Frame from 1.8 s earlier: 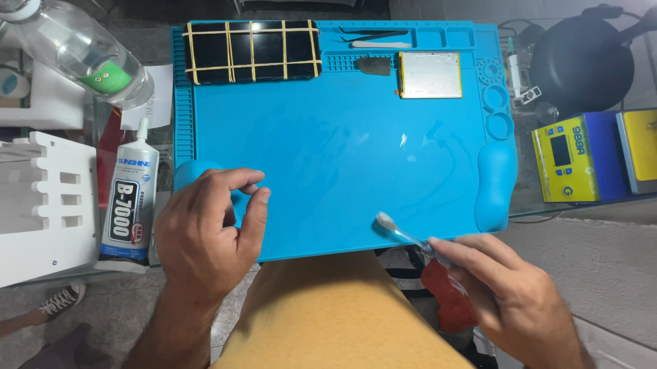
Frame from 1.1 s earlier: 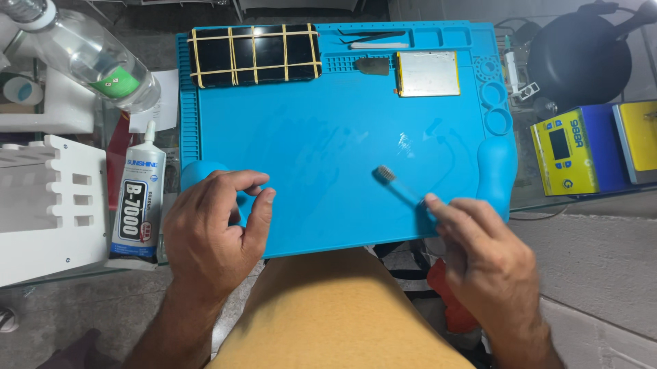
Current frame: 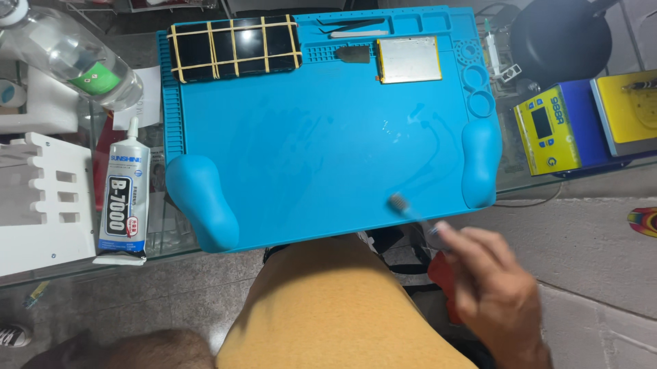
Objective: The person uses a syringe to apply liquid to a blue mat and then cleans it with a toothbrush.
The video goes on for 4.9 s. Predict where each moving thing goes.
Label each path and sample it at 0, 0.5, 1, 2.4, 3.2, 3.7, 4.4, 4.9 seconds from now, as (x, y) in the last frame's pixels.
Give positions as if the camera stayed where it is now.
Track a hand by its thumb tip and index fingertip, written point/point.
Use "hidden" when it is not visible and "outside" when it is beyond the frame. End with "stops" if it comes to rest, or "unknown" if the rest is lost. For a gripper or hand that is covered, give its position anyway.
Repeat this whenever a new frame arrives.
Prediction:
clear blue toothbrush: (431, 232) (417, 217) (483, 176) (435, 189) (452, 221) (447, 217) (430, 233) (438, 210)
right hand: (483, 238)/(474, 207) (448, 244)/(436, 213) (487, 211)/(493, 173) (445, 238)/(448, 186) (451, 260)/(455, 217) (467, 265)/(450, 220) (465, 261)/(441, 221) (463, 244)/(441, 210)

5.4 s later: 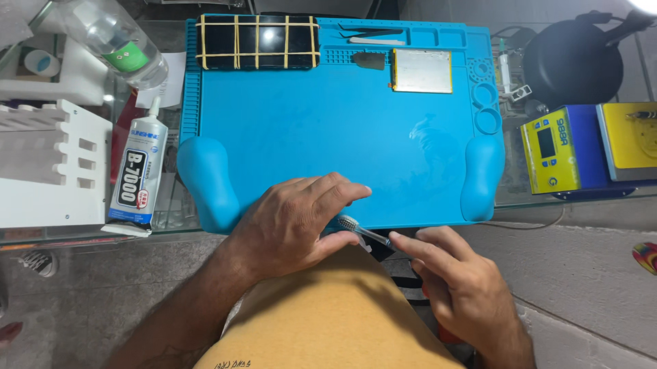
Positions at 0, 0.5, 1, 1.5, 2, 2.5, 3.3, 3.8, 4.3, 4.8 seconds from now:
clear blue toothbrush: (388, 242) (405, 244) (428, 243) (477, 249) (413, 252) (530, 271) (446, 224) (449, 186) (358, 216) (422, 170)
left hand: (359, 242)/(366, 194) (361, 257)/(367, 185) (362, 253)/(369, 184) (359, 253)/(368, 186) (361, 255)/(369, 182) (356, 241)/(367, 180) (366, 247)/(344, 226) (365, 242)/(342, 224) (367, 249)/(341, 224) (363, 286)/(326, 244)
right hand: (427, 262)/(405, 233) (443, 272)/(418, 237) (458, 272)/(438, 240) (495, 278)/(478, 245) (446, 277)/(430, 247) (541, 293)/(533, 263) (455, 261)/(453, 226) (440, 228)/(439, 186) (393, 246)/(380, 207) (418, 214)/(417, 170)

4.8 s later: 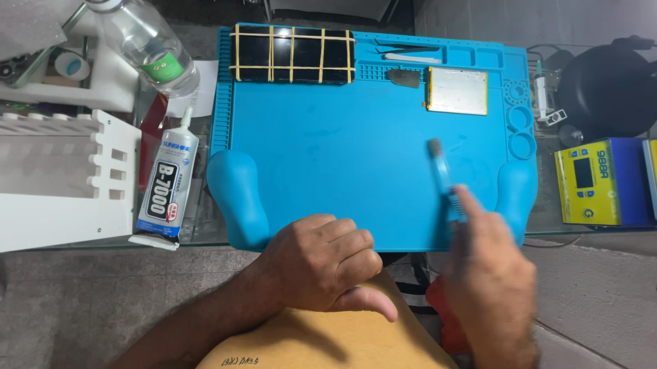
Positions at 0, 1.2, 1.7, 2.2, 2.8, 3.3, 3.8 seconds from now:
clear blue toothbrush: (450, 194) (409, 145) (354, 165) (333, 210) (378, 206) (422, 220) (466, 217)
left hand: (395, 321)/(356, 273) (370, 275)/(341, 243) (383, 309)/(336, 282) (384, 279)/(346, 268) (388, 277)/(346, 269) stops
right hand: (444, 239)/(445, 194) (402, 188)/(394, 149) (371, 214)/(353, 173) (377, 234)/(358, 194) (403, 252)/(400, 204) (447, 260)/(446, 212) (460, 261)/(463, 217)

